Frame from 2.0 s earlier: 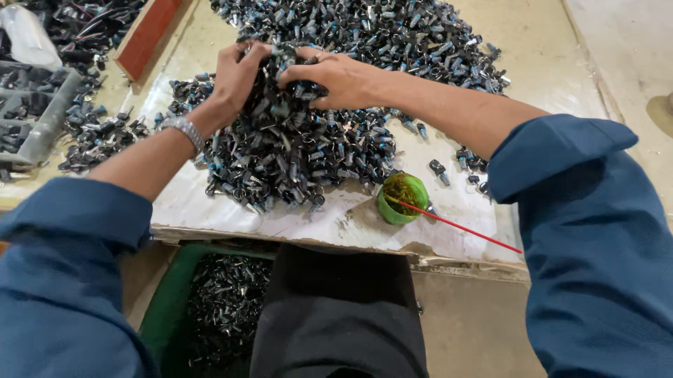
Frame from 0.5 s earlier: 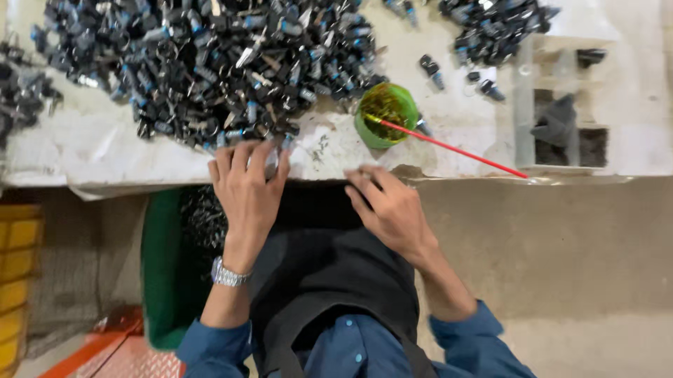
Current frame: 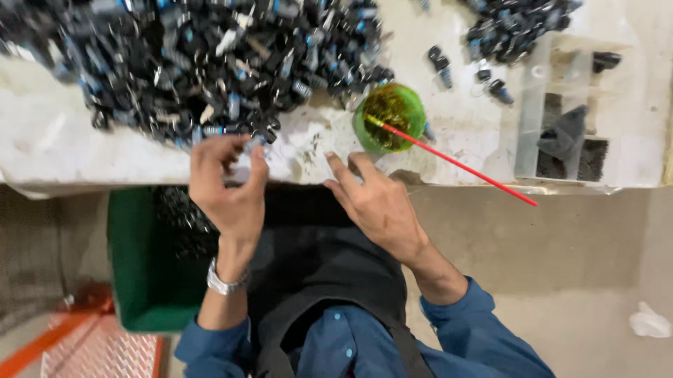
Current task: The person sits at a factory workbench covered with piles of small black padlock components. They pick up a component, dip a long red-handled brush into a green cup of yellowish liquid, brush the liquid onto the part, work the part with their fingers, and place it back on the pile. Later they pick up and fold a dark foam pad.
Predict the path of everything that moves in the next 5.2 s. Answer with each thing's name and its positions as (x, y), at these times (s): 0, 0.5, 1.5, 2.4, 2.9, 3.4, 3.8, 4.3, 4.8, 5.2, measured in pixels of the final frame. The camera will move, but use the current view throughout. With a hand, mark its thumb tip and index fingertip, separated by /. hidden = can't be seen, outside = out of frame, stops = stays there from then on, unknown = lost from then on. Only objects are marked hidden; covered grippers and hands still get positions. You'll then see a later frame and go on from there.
red-handled brush: (454, 163) (454, 163) (454, 163) (473, 180) (439, 194) (459, 168) (448, 175) stops
small lock cylinder with key: (254, 143) (283, 176) (340, 212) (329, 195) (334, 193) hidden hidden hidden hidden hidden
large dark grey cloth: (565, 132) (565, 132) (565, 132) (565, 132) (565, 132) (565, 132) (612, 175) (480, 268) (460, 267) (477, 281)
left hand: (257, 145)/(243, 140) (277, 181)/(286, 164) (339, 219)/(332, 203) (327, 206)/(321, 186) (333, 208)/(322, 186) (323, 165)/(316, 150) (376, 224)/(380, 213) (487, 255)/(481, 253) (471, 244)/(459, 251) (455, 275)/(462, 259)
right hand: (328, 187)/(329, 155) (339, 198)/(329, 170) (353, 214)/(358, 206) (495, 195)/(478, 181) (484, 207)/(463, 202) (484, 182)/(484, 167) (639, 198)/(636, 183) (510, 280)/(493, 270) (495, 271)/(493, 265) (531, 285)/(520, 278)

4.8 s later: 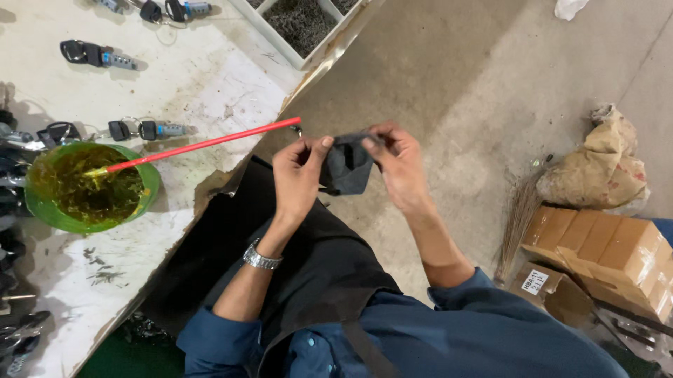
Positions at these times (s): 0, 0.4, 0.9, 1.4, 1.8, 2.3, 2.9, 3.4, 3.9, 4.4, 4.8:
large dark grey cloth: (347, 164) (371, 157) (350, 148) (357, 159) (351, 176) (332, 164) (327, 173) (326, 163) (329, 158) (327, 168) (327, 169)
left hand: (329, 142)/(329, 156) (346, 178)/(341, 156) (315, 159)/(312, 165) (306, 152)/(305, 160) (339, 151)/(337, 145) (333, 149)/(328, 141) (303, 126)/(305, 127) (305, 128)/(306, 130) (344, 160)/(338, 147) (336, 162)/(333, 156) (332, 148)/(335, 155)
right hand: (367, 142)/(364, 137) (407, 118)/(395, 122) (419, 112)/(406, 114) (406, 119)/(395, 123) (372, 140)/(361, 129) (359, 161)/(357, 163) (351, 162)/(352, 168) (353, 164)/(356, 171) (354, 160)/(358, 156) (343, 171)/(349, 170) (339, 161)/(339, 164)

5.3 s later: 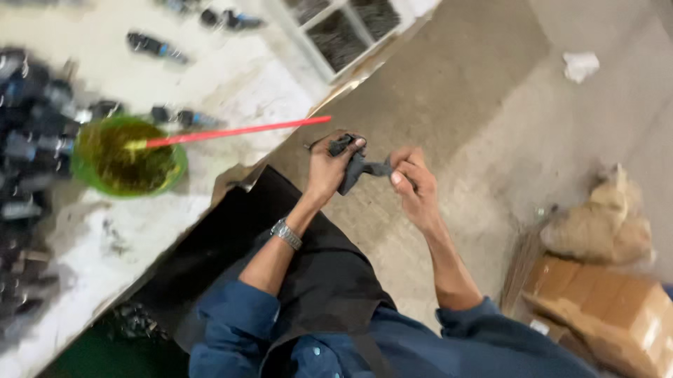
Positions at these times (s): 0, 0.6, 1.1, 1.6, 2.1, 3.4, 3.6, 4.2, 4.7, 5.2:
large dark grey cloth: (351, 162) (343, 166) (409, 167) (360, 6) hidden hidden hidden hidden hidden hidden
small dark grey cloth scrap: hidden (382, 207) (444, 199) (392, 187) (370, 196) (260, 216) (255, 216) (259, 214) (254, 218) (254, 217)
left hand: (361, 144)/(359, 143) (337, 132)/(341, 114) (412, 140)/(413, 125) (380, 81)/(309, 32) (368, 204)/(368, 183) (258, 233)/(247, 215) (255, 234)/(238, 212) (252, 232)/(239, 217) (255, 232)/(238, 219) (247, 231)/(237, 227)
right hand: (396, 175)/(398, 185) (435, 230)/(422, 227) (473, 200)/(461, 200) (425, 176)/(407, 180) (404, 168)/(392, 172) (270, 228)/(278, 204) (271, 219)/(274, 185) (268, 230)/(262, 224) (265, 219)/(265, 200) (270, 213)/(262, 202)

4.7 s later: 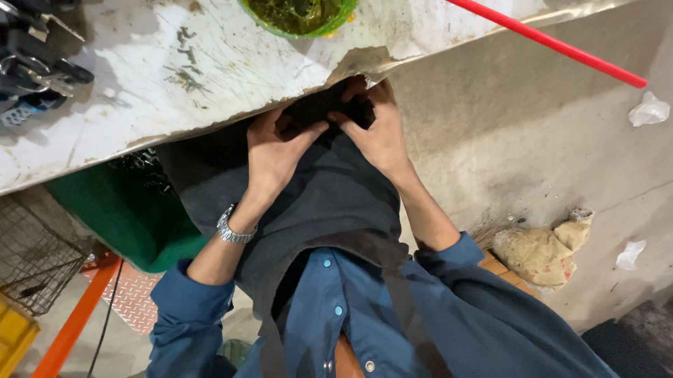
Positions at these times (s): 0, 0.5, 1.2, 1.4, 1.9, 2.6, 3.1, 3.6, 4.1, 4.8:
small dark grey cloth scrap: (324, 109) (324, 107) (321, 115) (322, 117) (329, 135) (334, 150) (329, 154) (325, 146) (323, 159) (313, 157)
left hand: (319, 127)/(304, 100) (308, 119)/(297, 108) (312, 130)/(303, 100) (312, 124)/(312, 100) (318, 152)/(317, 124) (320, 149)/(321, 133) (305, 152)/(313, 132) (318, 165)/(311, 142) (311, 164)/(307, 155) (305, 147)/(306, 147)
right hand: (336, 116)/(347, 94) (345, 113)/(343, 96) (354, 121)/(339, 116) (358, 129)/(340, 123) (349, 134)/(349, 121) (342, 146)/(342, 133) (352, 146)/(333, 145) (331, 153)/(330, 126) (327, 158)/(325, 146) (334, 164)/(323, 136)

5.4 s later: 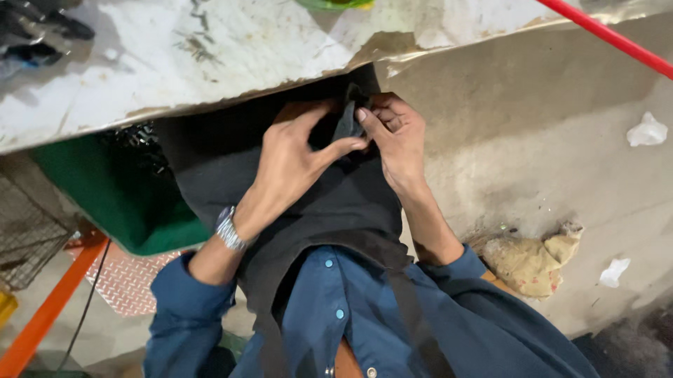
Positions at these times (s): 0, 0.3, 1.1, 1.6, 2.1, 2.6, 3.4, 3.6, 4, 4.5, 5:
small dark grey cloth scrap: (350, 118) (347, 122) (343, 117) (344, 115) (337, 118) (338, 118) (340, 113) (340, 109) (340, 106) (343, 100) (337, 100)
left hand: (352, 141)/(327, 112) (332, 112)/(324, 101) (321, 111)/(313, 105) (333, 106)/(316, 96) (318, 104)/(306, 100) (324, 118)/(308, 105) (326, 97)/(315, 78) (332, 103)/(325, 73) (309, 100)/(326, 73) (320, 101)/(314, 65) (275, 79)/(301, 52)
right hand: (360, 111)/(363, 104) (365, 110)/(366, 99) (336, 125)/(353, 96) (349, 124)/(368, 94) (355, 121)/(358, 106) (353, 121)/(359, 106) (354, 105)/(370, 74) (350, 93)/(356, 75) (354, 92)/(364, 62) (365, 76)/(369, 62) (367, 74)/(373, 59)

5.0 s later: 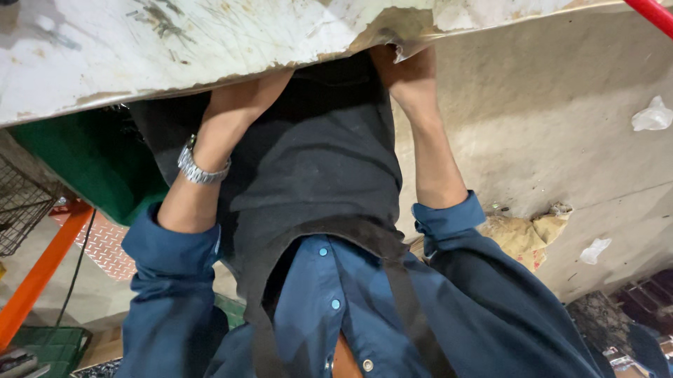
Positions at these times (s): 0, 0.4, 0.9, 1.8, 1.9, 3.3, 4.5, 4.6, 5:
small dark grey cloth scrap: (334, 71) (329, 71) (325, 72) (339, 87) (340, 76) (362, 118) (357, 113) (353, 115) (352, 105)
left hand: (265, 44)/(294, 13) (291, 48)/(288, 10) (292, 78)/(288, 59) (328, 115)/(325, 59) (328, 94)/(326, 42) (353, 116)/(360, 99) (347, 127)/(344, 93) (343, 120)/(341, 98) (326, 105)/(326, 96)
right hand: (369, 43)/(377, 25) (365, 50)/(371, 27) (361, 73)/(354, 72) (350, 109)/(345, 60) (357, 105)/(349, 59) (377, 116)/(381, 101) (360, 120)/(366, 107) (361, 121)/(366, 109) (343, 115)/(347, 90)

